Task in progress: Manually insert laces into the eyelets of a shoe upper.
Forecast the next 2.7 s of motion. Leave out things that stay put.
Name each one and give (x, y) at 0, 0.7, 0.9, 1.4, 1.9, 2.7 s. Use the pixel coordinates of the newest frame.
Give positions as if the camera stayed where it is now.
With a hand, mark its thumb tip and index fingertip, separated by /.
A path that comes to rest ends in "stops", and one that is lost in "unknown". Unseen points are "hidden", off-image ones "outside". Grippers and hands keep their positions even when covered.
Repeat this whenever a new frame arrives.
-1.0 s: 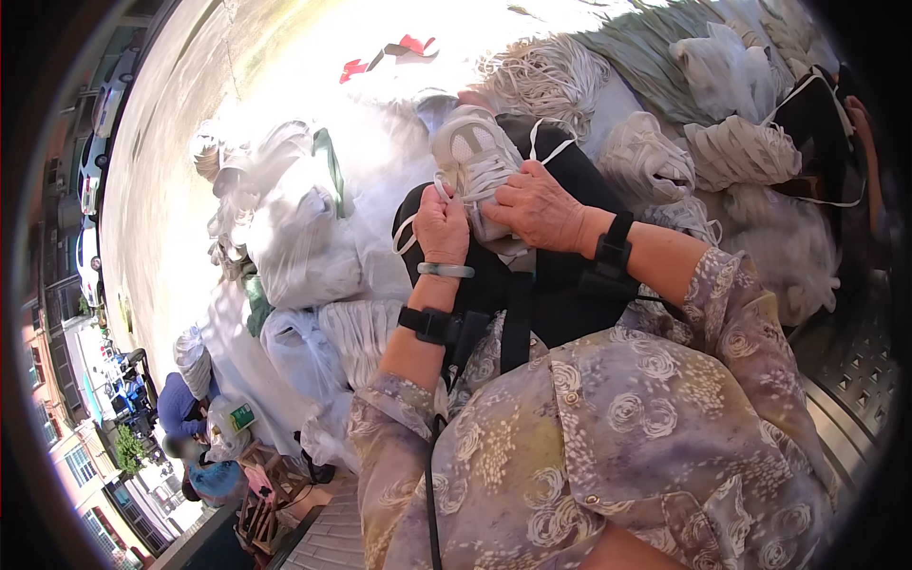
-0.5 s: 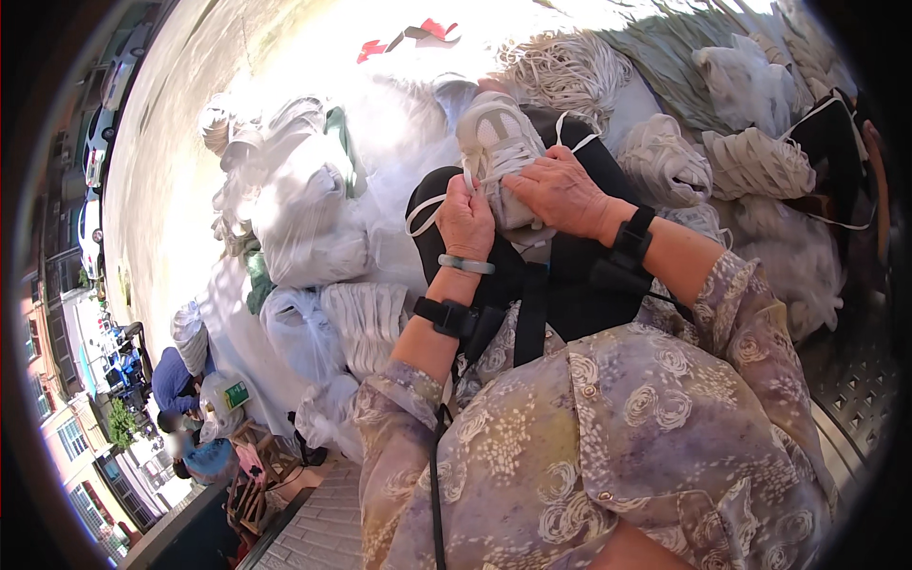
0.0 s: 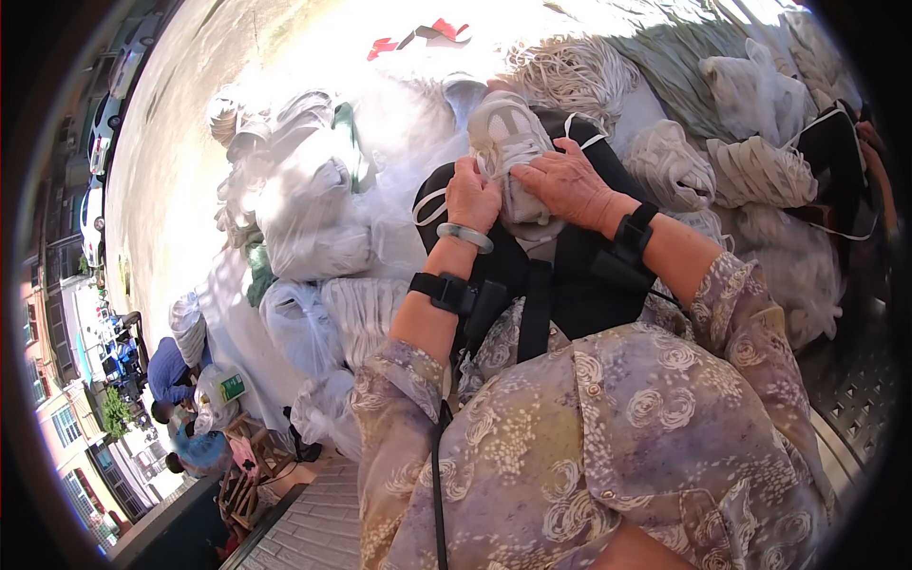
white flat shoelace: (477, 168) (477, 183) (476, 183) (481, 181) (573, 184) (531, 190)
left hand: (492, 177)/(477, 169) (510, 200)/(493, 192) (499, 197)/(493, 194) (505, 194)/(504, 179) (505, 201)/(499, 182) (497, 180)/(502, 190)
right hand: (535, 187)/(520, 175) (527, 179)/(513, 170) (520, 188)/(515, 182) (515, 185)/(515, 186) (715, 210)/(720, 213) (577, 205)/(571, 189)

